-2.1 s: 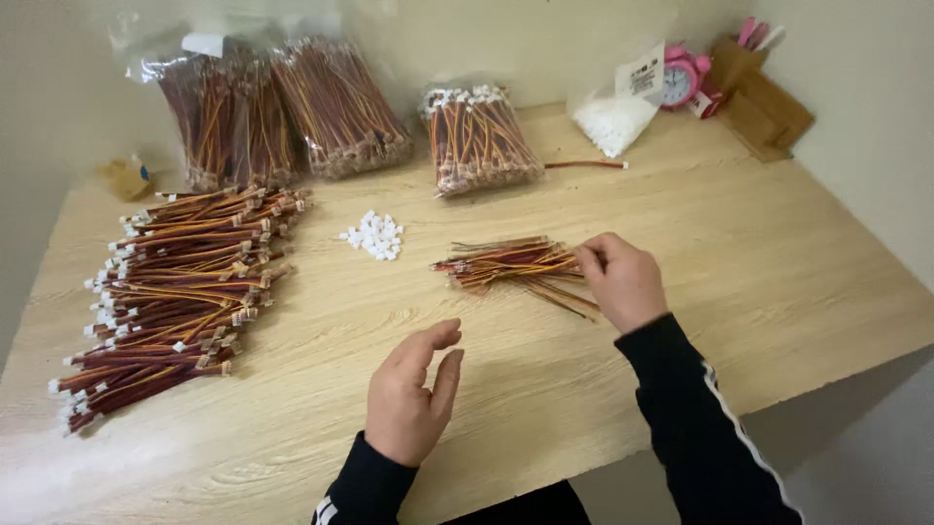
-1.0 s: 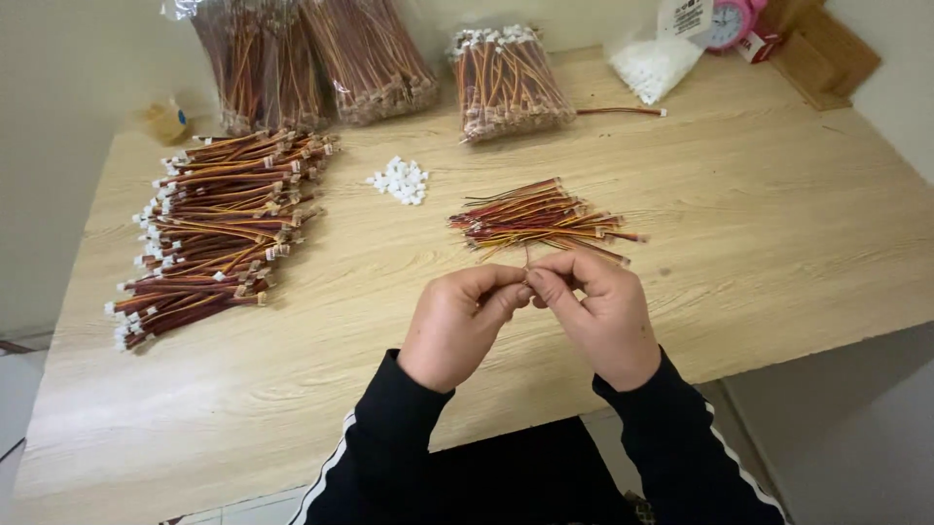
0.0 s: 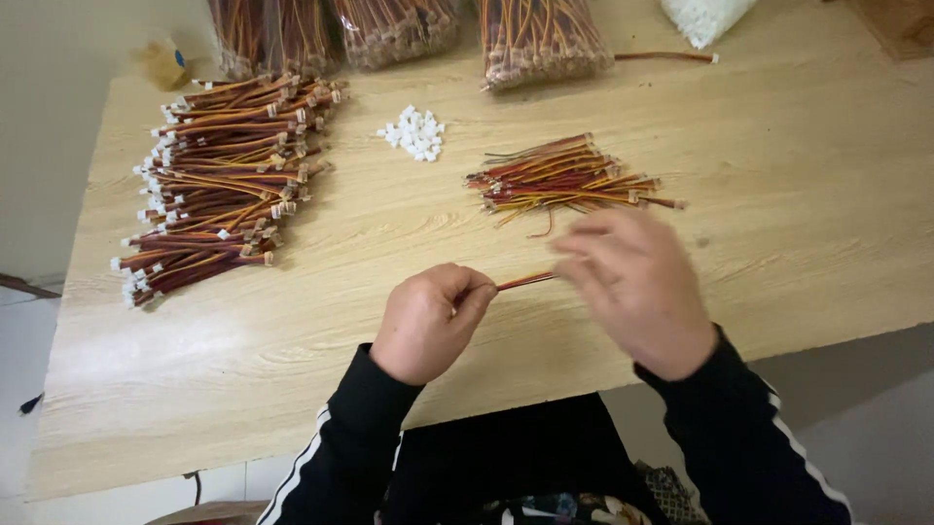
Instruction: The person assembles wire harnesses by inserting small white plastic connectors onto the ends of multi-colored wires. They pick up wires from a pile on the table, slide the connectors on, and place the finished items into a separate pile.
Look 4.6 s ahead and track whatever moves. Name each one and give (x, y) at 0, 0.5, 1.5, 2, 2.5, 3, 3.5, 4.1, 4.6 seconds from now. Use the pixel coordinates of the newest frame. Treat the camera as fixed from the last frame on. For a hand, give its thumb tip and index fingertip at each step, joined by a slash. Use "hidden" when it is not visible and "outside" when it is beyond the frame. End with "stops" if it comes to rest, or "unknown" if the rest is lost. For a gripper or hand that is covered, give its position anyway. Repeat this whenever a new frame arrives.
red-orange-yellow wire harness: (537, 279) (561, 299) (523, 275) (571, 262) (556, 286) (546, 288) (548, 289) (572, 300) (573, 296)
left hand: (488, 290)/(490, 290) (498, 301)/(493, 308) (432, 159)/(418, 177) (445, 198)/(448, 193) (483, 285)/(495, 272) (476, 288)/(489, 274) (476, 287)/(487, 275) (489, 287)/(498, 295) (479, 291)/(488, 280)
right hand: (557, 260)/(556, 245) (516, 299)/(521, 305) (497, 271)/(503, 279) (539, 252)/(556, 269) (526, 288)/(535, 303) (524, 291)/(527, 304) (521, 292)/(529, 305) (516, 297)/(527, 311) (527, 291)/(538, 303)

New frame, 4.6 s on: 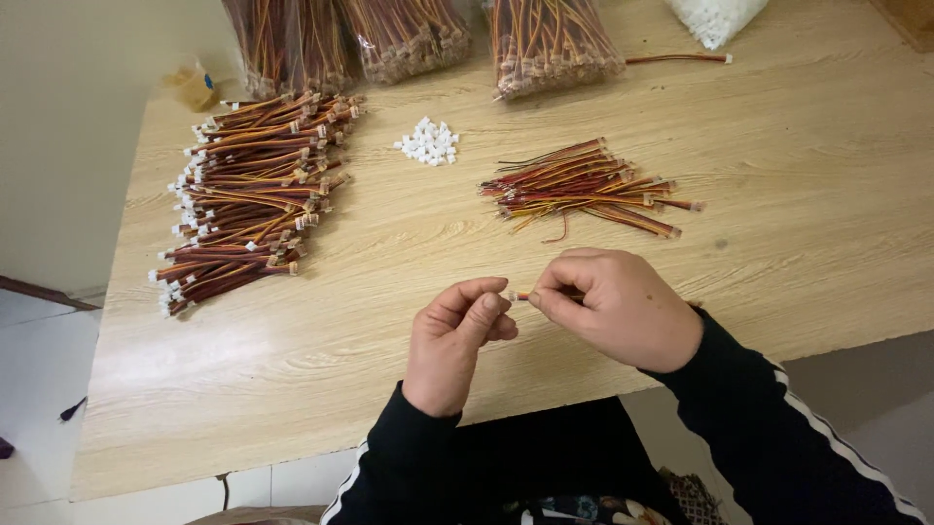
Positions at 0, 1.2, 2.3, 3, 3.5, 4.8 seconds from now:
left hand: (494, 296)/(503, 285) (493, 300)/(507, 289) (502, 306)/(512, 292) (503, 311)/(510, 296) stops

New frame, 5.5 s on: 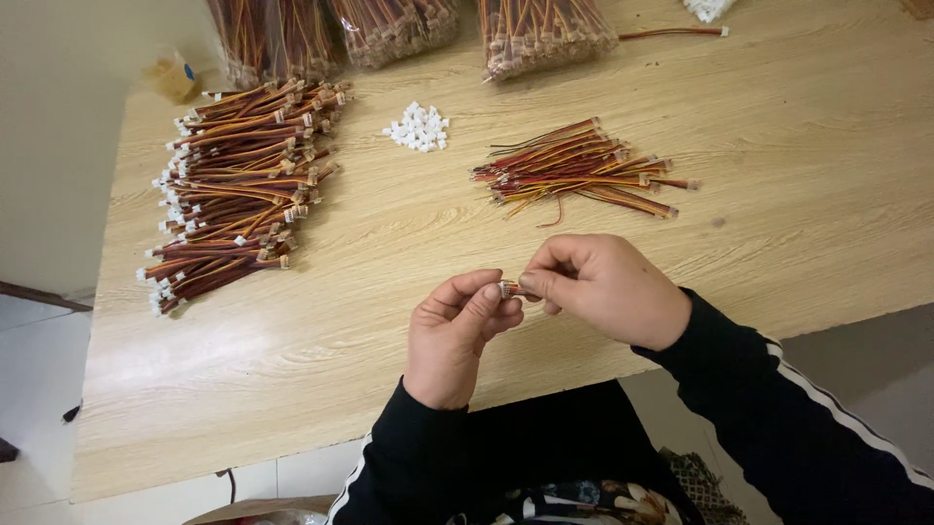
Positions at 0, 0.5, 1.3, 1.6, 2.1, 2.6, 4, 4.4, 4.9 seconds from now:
red-orange-yellow wire harness: (562, 286) (562, 285) (561, 288) (560, 288) (557, 285) (552, 284) (510, 261) stops
small white plastic connector: (505, 289) (507, 289) (503, 287) (503, 291) (505, 290) (500, 288) (446, 264) stops
red-orange-yellow wire harness: hidden hidden hidden hidden hidden hidden hidden (573, 163) (495, 262)
left hand: (493, 289)/(498, 275) (499, 292)/(502, 277) (495, 291)/(500, 276) (496, 296)/(501, 280) (499, 295)/(504, 281) (493, 291)/(503, 279) (453, 282)/(443, 263) (461, 277)/(459, 255) (543, 247)/(559, 229)
right hand: (528, 280)/(527, 289) (526, 286)/(530, 290) (524, 291)/(533, 305) (528, 290)/(536, 299) (527, 287)/(535, 292) (521, 285)/(525, 293) (618, 192)/(622, 173) (638, 153)/(636, 149) (576, 235)/(572, 230)

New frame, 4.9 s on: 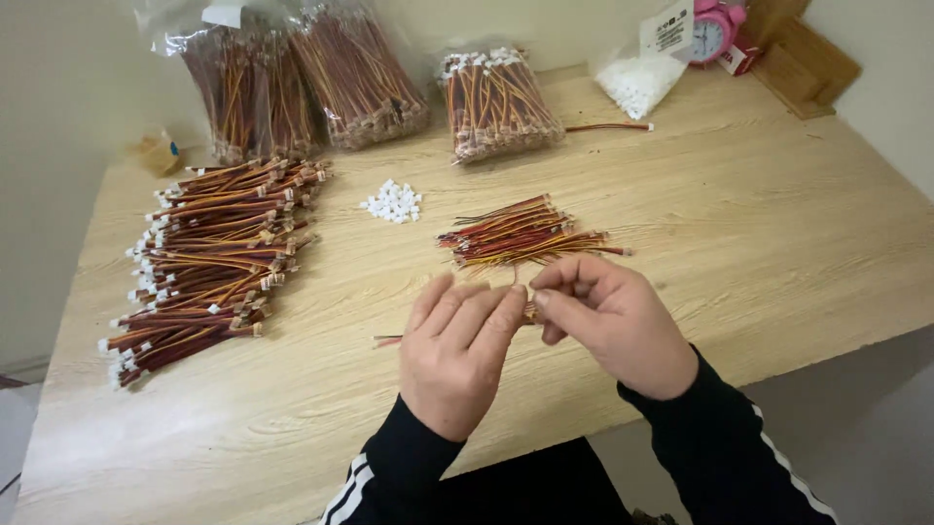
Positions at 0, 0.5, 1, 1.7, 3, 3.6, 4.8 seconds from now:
red-orange-yellow wire harness: (467, 324) (524, 317) (538, 309) (549, 317) (525, 298) (524, 304) (537, 337)
small white plastic connector: hidden hidden hidden hidden (362, 202) hidden (483, 341)
left hand: (509, 309)/(522, 294) (524, 339)/(529, 327) (483, 337)/(489, 342) (484, 334)/(490, 334) (354, 214)/(361, 195) (397, 258)/(394, 243) (474, 344)/(480, 330)
right hand: (538, 298)/(534, 293) (531, 316)/(538, 323) (596, 284)/(605, 293) (496, 329)/(501, 333) (504, 299)/(506, 310) (506, 308)/(510, 323) (514, 341)/(520, 351)

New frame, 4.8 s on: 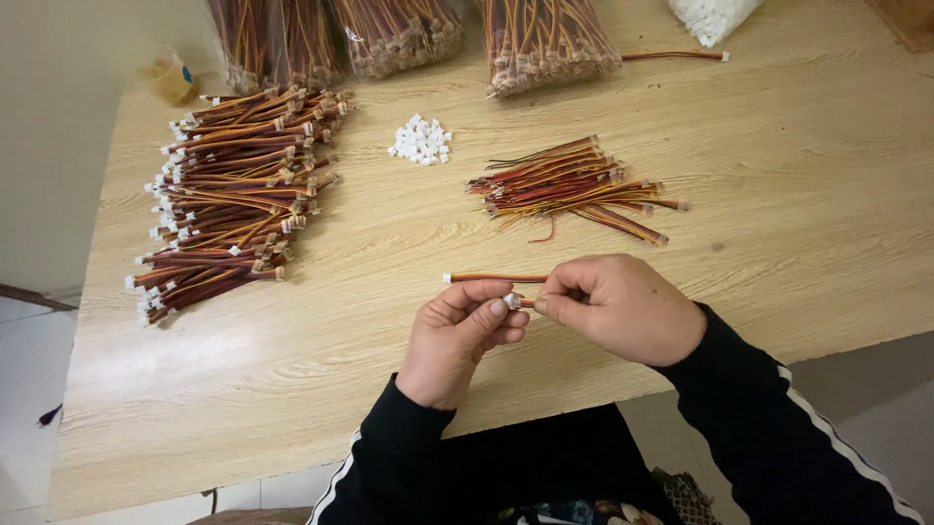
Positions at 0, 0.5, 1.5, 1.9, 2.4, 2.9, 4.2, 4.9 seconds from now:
red-orange-yellow wire harness: (572, 300) (575, 300) (591, 301) (596, 302) (585, 301) (599, 300) (591, 283) (603, 279)
left hand: (503, 304)/(509, 289) (506, 306)/(510, 293) (509, 305)/(513, 291) (506, 301)/(510, 286) (513, 302)/(515, 288) (519, 303)/(519, 290) (512, 283)/(518, 276) (513, 281)/(521, 273)
right hand: (548, 305)/(554, 316) (549, 297)/(561, 309) (550, 293)/(557, 304) (544, 303)/(555, 306) (547, 296)/(554, 306) (547, 296)/(563, 302) (538, 288)/(540, 291) (538, 272)/(550, 287)

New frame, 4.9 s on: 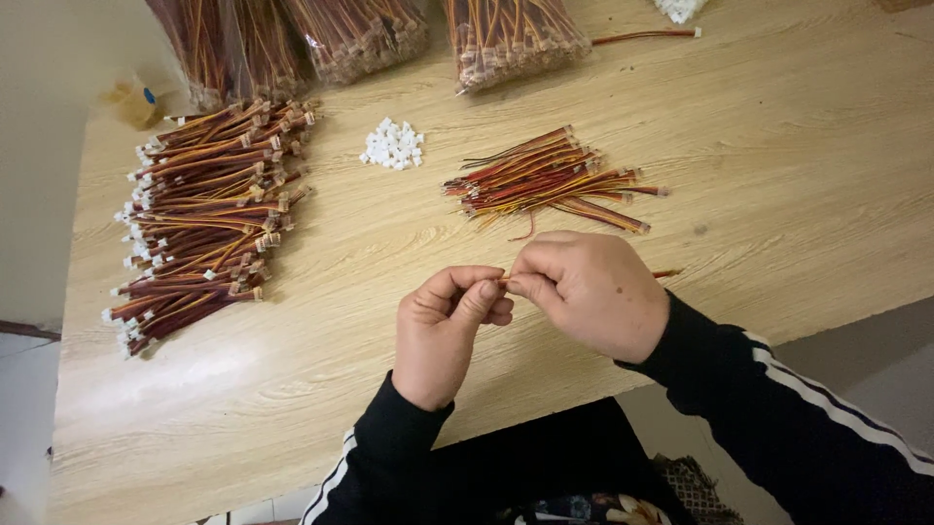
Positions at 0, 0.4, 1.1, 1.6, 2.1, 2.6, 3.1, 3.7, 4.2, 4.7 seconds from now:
red-orange-yellow wire harness: (576, 277) (525, 280) (534, 290) (534, 290) (534, 290) (534, 290) (534, 290) (534, 290) hidden hidden
red-orange-yellow wire harness: hidden hidden (590, 173) (635, 105) (565, 151) (530, 259) (547, 262) (525, 278) (521, 289) (527, 288)
left hand: (490, 283)/(498, 273) (494, 281)/(496, 273) (466, 277)/(468, 266) (464, 265)/(465, 247) (504, 238)/(484, 197) (527, 276)/(540, 260) (488, 284)/(493, 287) (509, 286)/(516, 288) (505, 293)/(505, 300) (509, 291)/(514, 287)
right hand: (512, 273)/(527, 288) (514, 280)/(525, 288) (651, 166)/(655, 169) (702, 59)/(699, 60) (637, 127)/(640, 103) (543, 260)/(540, 239) (607, 233)/(601, 246) (530, 274)/(531, 272) (523, 297)/(533, 296) (539, 285)/(548, 293)

